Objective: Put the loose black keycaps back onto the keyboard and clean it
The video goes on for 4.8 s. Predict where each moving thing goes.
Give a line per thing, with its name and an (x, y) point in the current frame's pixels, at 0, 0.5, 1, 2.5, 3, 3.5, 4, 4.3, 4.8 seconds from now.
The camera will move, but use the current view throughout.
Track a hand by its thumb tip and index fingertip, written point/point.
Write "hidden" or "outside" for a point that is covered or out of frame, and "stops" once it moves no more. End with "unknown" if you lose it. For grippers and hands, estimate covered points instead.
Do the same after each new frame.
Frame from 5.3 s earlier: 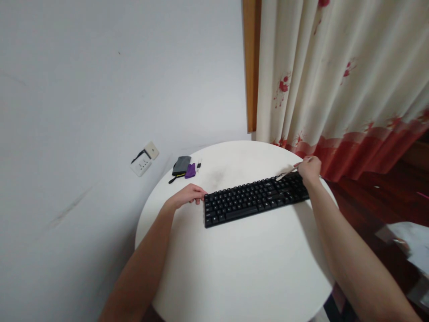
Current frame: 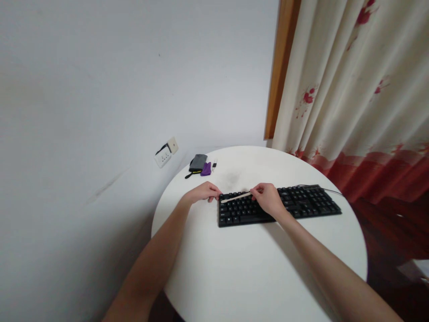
white toothbrush: (238, 197) (237, 198) (237, 198) (240, 199) (256, 196) (245, 198) (256, 196) (254, 197) (250, 197)
right hand: (252, 189)/(252, 194) (252, 191)/(253, 196) (252, 192)/(254, 197) (255, 193)/(258, 198) (269, 190)/(273, 194) (259, 192)/(263, 197) (269, 191)/(273, 196) (267, 191)/(271, 196) (264, 192)/(268, 196)

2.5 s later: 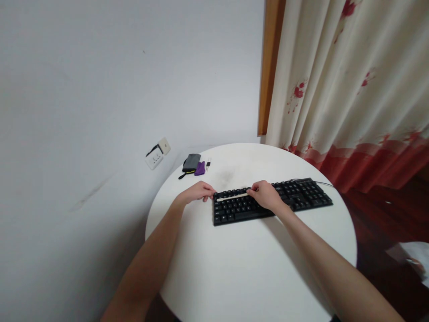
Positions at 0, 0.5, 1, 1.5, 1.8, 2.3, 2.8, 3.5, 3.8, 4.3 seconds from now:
white toothbrush: (234, 197) (250, 193) (239, 196) (250, 194) (248, 194) (244, 195) (249, 194) (252, 192) (249, 193) (246, 194)
right hand: (248, 190)/(251, 195) (262, 187)/(266, 191) (252, 189)/(256, 194) (262, 187)/(266, 192) (260, 188)/(264, 192) (257, 189)/(261, 193) (261, 187)/(265, 191) (264, 186)/(269, 189) (261, 187)/(265, 190) (259, 188)/(263, 192)

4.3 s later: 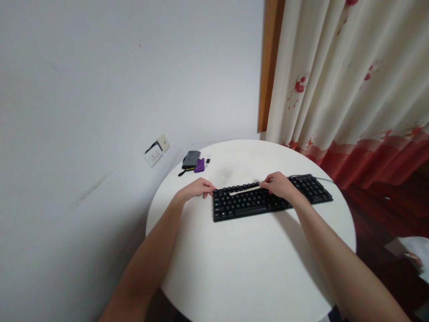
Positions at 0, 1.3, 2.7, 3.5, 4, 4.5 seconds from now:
white toothbrush: (247, 191) (260, 188) (266, 187) (255, 188) (259, 188) (246, 191)
right hand: (260, 184)/(264, 188) (274, 182)/(277, 185) (279, 181)/(283, 184) (269, 182)/(274, 186) (273, 181)/(277, 183) (260, 184)/(264, 186)

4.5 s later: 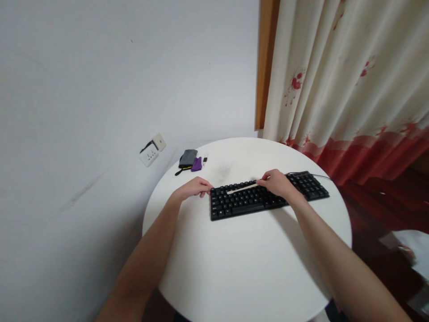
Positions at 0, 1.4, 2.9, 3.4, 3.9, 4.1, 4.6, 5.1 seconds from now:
white toothbrush: (243, 189) (233, 191) (249, 186) (266, 184) (298, 176) (306, 174) (325, 170) (323, 170)
right hand: (257, 181)/(262, 184) (247, 186)/(253, 190) (261, 179)/(265, 182) (279, 176)/(284, 179) (309, 169)/(317, 172) (318, 167)/(326, 169) (341, 163)/(348, 166) (335, 163)/(343, 166)

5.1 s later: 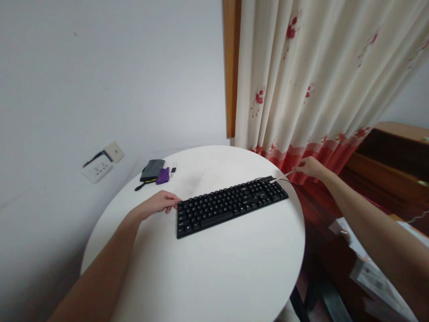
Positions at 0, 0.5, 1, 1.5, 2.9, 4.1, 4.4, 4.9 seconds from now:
white toothbrush: (284, 175) (283, 176) (269, 180) (265, 181) (286, 177) (209, 200) (187, 210) (186, 218)
right hand: (292, 169)/(298, 171) (290, 171)/(296, 173) (276, 174)/(281, 177) (274, 174)/(278, 177) (293, 173)/(298, 177) (221, 190)/(227, 192) (202, 197)/(209, 198) (201, 205)/(208, 209)

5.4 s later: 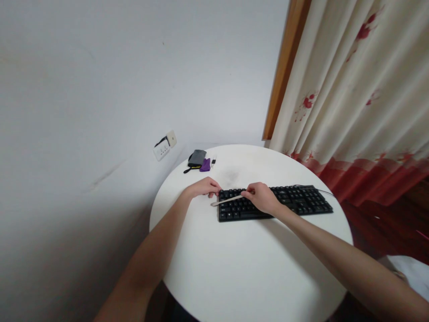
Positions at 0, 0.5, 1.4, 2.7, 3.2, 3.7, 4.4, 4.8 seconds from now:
white toothbrush: (229, 200) (238, 200) (243, 200) (254, 199) (274, 197) (259, 198) (281, 197) (283, 196)
right hand: (242, 192)/(247, 197) (252, 194)/(257, 200) (258, 196)/(263, 202) (268, 194)/(275, 199) (287, 192)/(296, 199) (273, 192)/(280, 198) (293, 192)/(301, 198) (296, 192)/(302, 197)

